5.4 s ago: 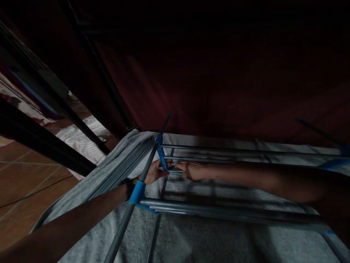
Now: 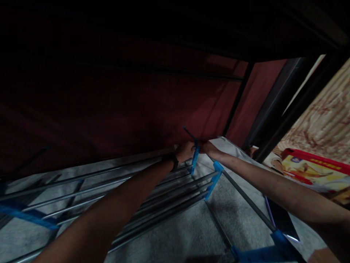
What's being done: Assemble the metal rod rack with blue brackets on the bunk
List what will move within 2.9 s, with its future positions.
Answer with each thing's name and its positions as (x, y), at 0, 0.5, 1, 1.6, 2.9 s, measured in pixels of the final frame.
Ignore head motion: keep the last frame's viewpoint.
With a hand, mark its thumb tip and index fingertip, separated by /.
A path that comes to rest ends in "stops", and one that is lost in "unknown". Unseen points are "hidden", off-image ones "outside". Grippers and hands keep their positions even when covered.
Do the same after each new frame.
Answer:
left hand: (194, 150)/(196, 151) (194, 151)/(191, 152) (191, 150)/(192, 147) (187, 168)/(194, 166) unknown

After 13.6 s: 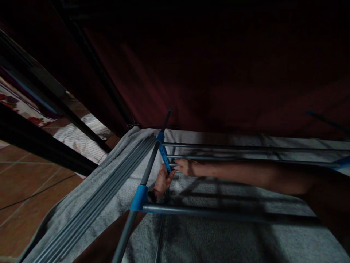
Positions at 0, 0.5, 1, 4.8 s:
right hand: (175, 167)/(178, 170) (186, 182)/(189, 178) (183, 174)/(181, 171) (323, 162)/(309, 164)

